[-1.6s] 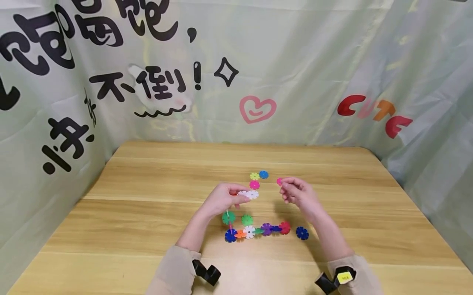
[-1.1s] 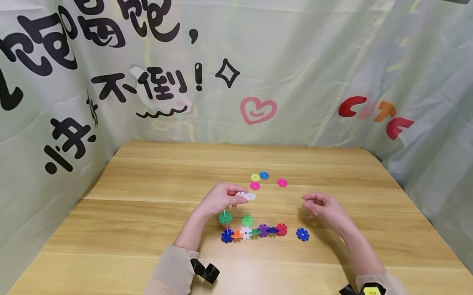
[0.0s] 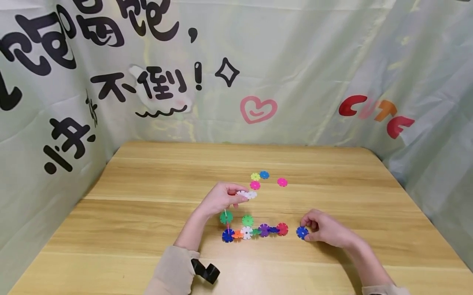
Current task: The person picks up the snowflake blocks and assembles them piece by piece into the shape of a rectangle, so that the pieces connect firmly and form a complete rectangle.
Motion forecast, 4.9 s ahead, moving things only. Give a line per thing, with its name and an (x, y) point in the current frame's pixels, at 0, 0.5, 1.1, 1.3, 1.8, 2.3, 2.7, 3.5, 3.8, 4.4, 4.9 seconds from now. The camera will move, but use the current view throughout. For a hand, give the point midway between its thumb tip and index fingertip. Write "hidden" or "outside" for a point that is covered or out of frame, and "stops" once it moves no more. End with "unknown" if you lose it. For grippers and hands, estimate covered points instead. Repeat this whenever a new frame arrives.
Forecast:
dark blue snowflake block: (302, 232) (302, 230) (282, 191) (275, 192) (267, 195) (266, 196) (265, 197) (261, 196) (258, 196) (255, 196) (254, 194)
right hand: (307, 234) (307, 228) (287, 195) (280, 195) (271, 199) (269, 200) (268, 201) (266, 200) (263, 199) stops

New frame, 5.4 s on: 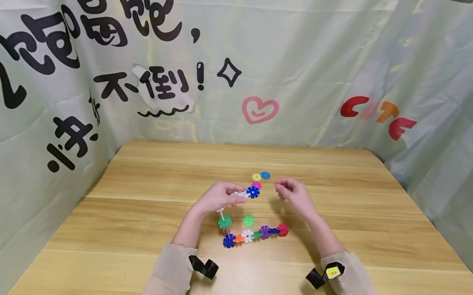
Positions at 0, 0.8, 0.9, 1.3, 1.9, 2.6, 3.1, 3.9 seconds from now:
pink snowflake block: (284, 183) (284, 183) (284, 182) (284, 182) (288, 186) (294, 191) (281, 188) (268, 191)
right hand: (280, 186) (289, 181) (288, 180) (287, 183) (291, 186) (297, 188) (283, 187) (271, 188)

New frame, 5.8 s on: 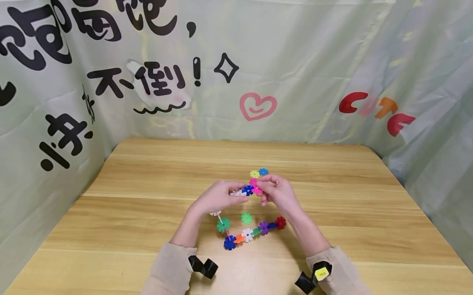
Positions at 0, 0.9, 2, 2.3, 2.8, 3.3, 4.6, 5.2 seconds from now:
multicolored snowflake block chain: (223, 225) (219, 227) (213, 228) (213, 228) (212, 229) (213, 229) stops
dark blue snowflake block: (248, 190) (238, 188) stops
pink snowflake block: (257, 190) (249, 186) (243, 187) stops
light blue snowflake block: (264, 172) (264, 172) (264, 172) (264, 173) (270, 177) (260, 182) (252, 185) (252, 184)
right hand: (260, 184) (264, 176) (266, 172) (267, 174) (274, 176) (264, 182) (256, 187) (256, 184)

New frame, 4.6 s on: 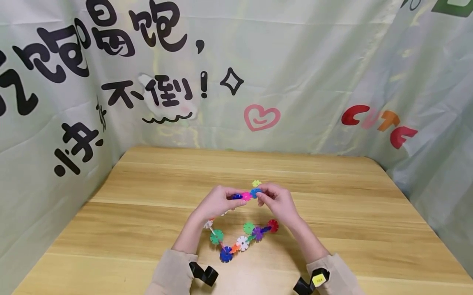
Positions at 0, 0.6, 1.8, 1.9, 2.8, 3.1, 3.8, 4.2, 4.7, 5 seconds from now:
multicolored snowflake block chain: (217, 237) (219, 236) (224, 245) stops
dark blue snowflake block: (236, 197) (238, 196) (235, 202) (235, 202) (233, 205) stops
light blue snowflake block: (256, 193) (256, 193) (246, 188) (246, 188) (242, 190) (242, 190) (241, 191) (241, 192) (239, 190) (239, 188)
yellow snowflake block: (256, 184) (256, 184) (256, 184) (256, 184) (256, 184) (256, 183) (260, 184) (261, 185) (265, 186) (268, 187)
left hand: (252, 199) (253, 198) (251, 193) (251, 194) (247, 195) (246, 196) (246, 196) (246, 196) (243, 189) (243, 188)
right hand: (259, 195) (259, 193) (261, 188) (263, 189) (264, 181) (263, 183) (264, 185) (266, 186) (269, 185) (272, 188)

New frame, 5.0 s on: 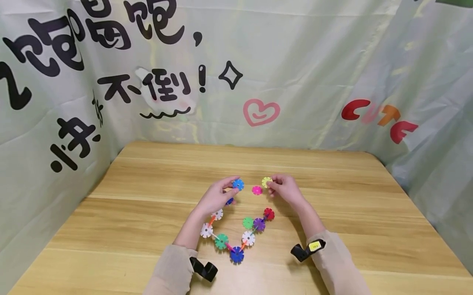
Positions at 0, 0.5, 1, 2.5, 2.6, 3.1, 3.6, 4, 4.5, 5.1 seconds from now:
yellow snowflake block: (267, 183) (258, 187) (251, 188) (247, 189) stops
right hand: (271, 184) (262, 190) (256, 194) (251, 193) (251, 193) (252, 193) (252, 193) (253, 193) (252, 195) (267, 184)

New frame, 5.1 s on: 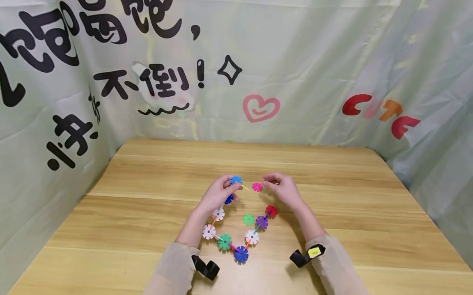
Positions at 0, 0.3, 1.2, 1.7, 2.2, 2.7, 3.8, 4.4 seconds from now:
right hand: (267, 181) (266, 184) (262, 189) (267, 191) (262, 191) (254, 192) stops

